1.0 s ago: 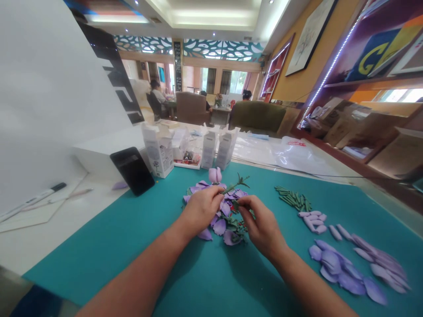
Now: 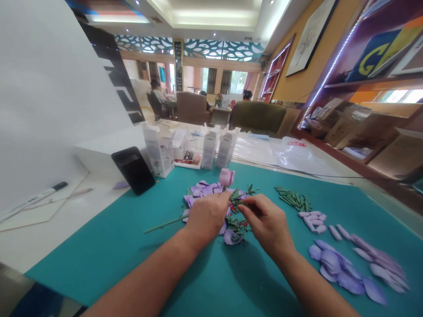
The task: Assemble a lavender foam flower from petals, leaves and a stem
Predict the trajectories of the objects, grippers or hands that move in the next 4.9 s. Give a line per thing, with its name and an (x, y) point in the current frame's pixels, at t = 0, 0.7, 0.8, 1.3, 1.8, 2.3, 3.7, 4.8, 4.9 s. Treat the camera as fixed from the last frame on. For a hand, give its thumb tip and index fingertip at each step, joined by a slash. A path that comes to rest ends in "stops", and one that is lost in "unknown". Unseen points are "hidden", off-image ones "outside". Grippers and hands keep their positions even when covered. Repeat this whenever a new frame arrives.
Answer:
right hand: (240, 205)/(240, 207) (242, 205)/(242, 207) (242, 205)/(242, 208) (242, 205)/(244, 209) (242, 205)/(245, 210) (243, 205)/(246, 211) (241, 209)/(239, 198) (252, 200)/(247, 198) (253, 199)/(249, 194)

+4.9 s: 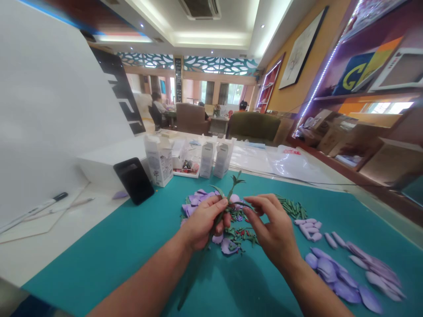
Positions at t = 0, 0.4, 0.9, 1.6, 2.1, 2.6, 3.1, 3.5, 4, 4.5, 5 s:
green stem with lavender bud and leaves: (222, 212) (210, 201) (183, 177) (174, 186) (170, 190) (164, 196) stops
pointed lavender petal: (243, 205) (246, 209) hidden hidden hidden hidden (270, 243) stops
left hand: (230, 200)/(228, 207) (217, 197)/(222, 192) (187, 184)/(193, 178) (182, 186)/(185, 186) (179, 187)/(183, 187) (183, 188)/(188, 187) (201, 200)/(203, 194) (208, 205)/(208, 198) (219, 257)/(222, 219) (239, 226)/(239, 209) (244, 210)/(243, 207)
right hand: (247, 207)/(244, 202) (250, 207)/(244, 207) (235, 216)/(232, 220) (235, 216)/(232, 220) (234, 217)/(232, 220) (237, 215)/(235, 219) (263, 200)/(256, 200) (252, 210)/(247, 206) (248, 213)/(247, 210) (248, 214)/(246, 210) (253, 205)/(252, 206)

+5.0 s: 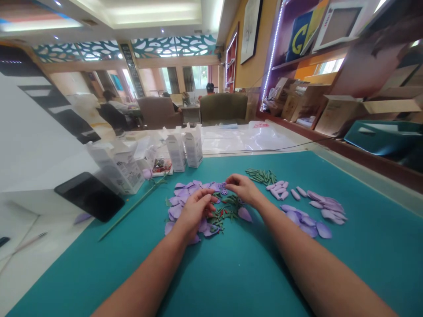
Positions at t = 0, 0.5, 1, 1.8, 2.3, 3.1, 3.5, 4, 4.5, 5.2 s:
small purple connector piece: hidden hidden hidden (222, 190) (210, 197) (212, 196) (212, 197) (212, 197) (210, 194) (207, 194)
left hand: (213, 195)/(214, 192) (214, 197)/(211, 200) (212, 196)/(208, 203) (210, 196)/(206, 193) (208, 196)/(205, 193) (210, 198)/(212, 191) stops
right hand: (225, 187)/(224, 188) (217, 194)/(217, 199) (245, 202)/(242, 201) (219, 194)/(219, 190) (211, 199)/(208, 200) (213, 197)/(214, 201) (214, 197)/(215, 200) (213, 196)/(215, 199) (211, 197)/(210, 192) (211, 196)/(204, 194)

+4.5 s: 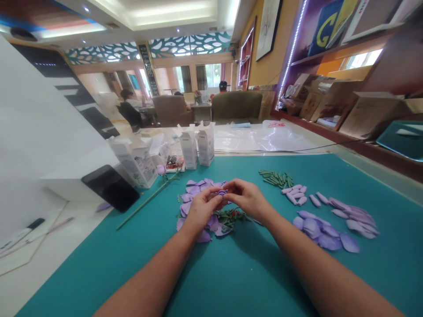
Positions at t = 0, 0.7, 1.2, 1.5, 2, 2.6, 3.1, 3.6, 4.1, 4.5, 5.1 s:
small purple flower base: (222, 193) (219, 192) (220, 193) (222, 198) (229, 202) (227, 205) (228, 208) (228, 210) stops
narrow pale lilac petal: hidden hidden hidden hidden (287, 190) (267, 188) (240, 207) (238, 209) stops
left hand: (227, 195)/(224, 190) (230, 195)/(224, 192) (226, 193)/(222, 194) (227, 195)/(223, 192) (232, 202)/(230, 199) (236, 208)/(235, 201) (235, 213)/(237, 206) (234, 214)/(238, 207) (234, 215)/(238, 210) (233, 216)/(238, 212) (235, 214)/(240, 207)
right hand: (225, 196)/(224, 191) (224, 195)/(218, 193) (233, 188)/(228, 186) (284, 175)/(276, 174) (291, 192)/(288, 192) (268, 189)/(265, 188) (241, 208)/(241, 207) (240, 210)/(236, 207) (240, 211)/(236, 208) stops

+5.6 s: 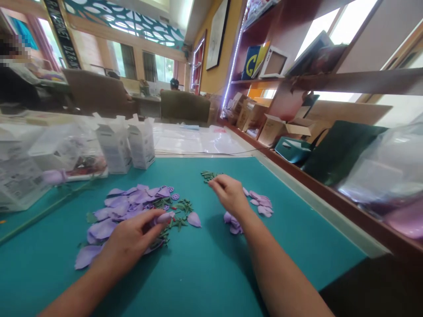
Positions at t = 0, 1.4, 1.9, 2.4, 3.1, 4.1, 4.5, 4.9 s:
broad lavender petal: hidden hidden hidden hidden (200, 202) (200, 211) (188, 212) (178, 211)
right hand: (210, 183)/(210, 190) (235, 218)/(233, 214) (233, 212)/(232, 211) (232, 207)/(227, 204) (202, 201)/(198, 200) (201, 213)/(195, 211) (185, 217)/(186, 215) (180, 212)/(178, 217)

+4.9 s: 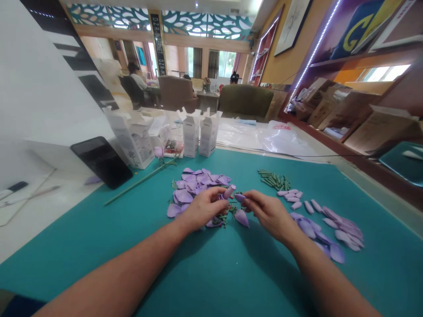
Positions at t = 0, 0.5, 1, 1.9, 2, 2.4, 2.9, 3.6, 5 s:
broad lavender petal: (241, 198) (240, 201) (235, 200) (232, 201) (232, 201) (231, 201) (230, 200) (231, 199) (232, 203)
rounded purple petal: (289, 225) (289, 225) (289, 225) (289, 225) (289, 225) (289, 225) (289, 225) (289, 225) (267, 213)
left hand: (231, 204)/(233, 195) (228, 202)/(232, 193) (228, 201)/(232, 192) (227, 201)/(231, 193) (227, 201)/(232, 193) (228, 201)/(232, 195) (229, 198)/(231, 191) (232, 195)/(230, 190) (234, 198)/(231, 194)
right hand: (244, 200)/(240, 204) (244, 203)/(241, 205) (241, 202)/(234, 202) (239, 205)/(232, 203) (238, 206)/(231, 203) (237, 206)/(230, 205) (237, 206)/(231, 204) (290, 200)/(287, 204) (270, 213)/(267, 217)

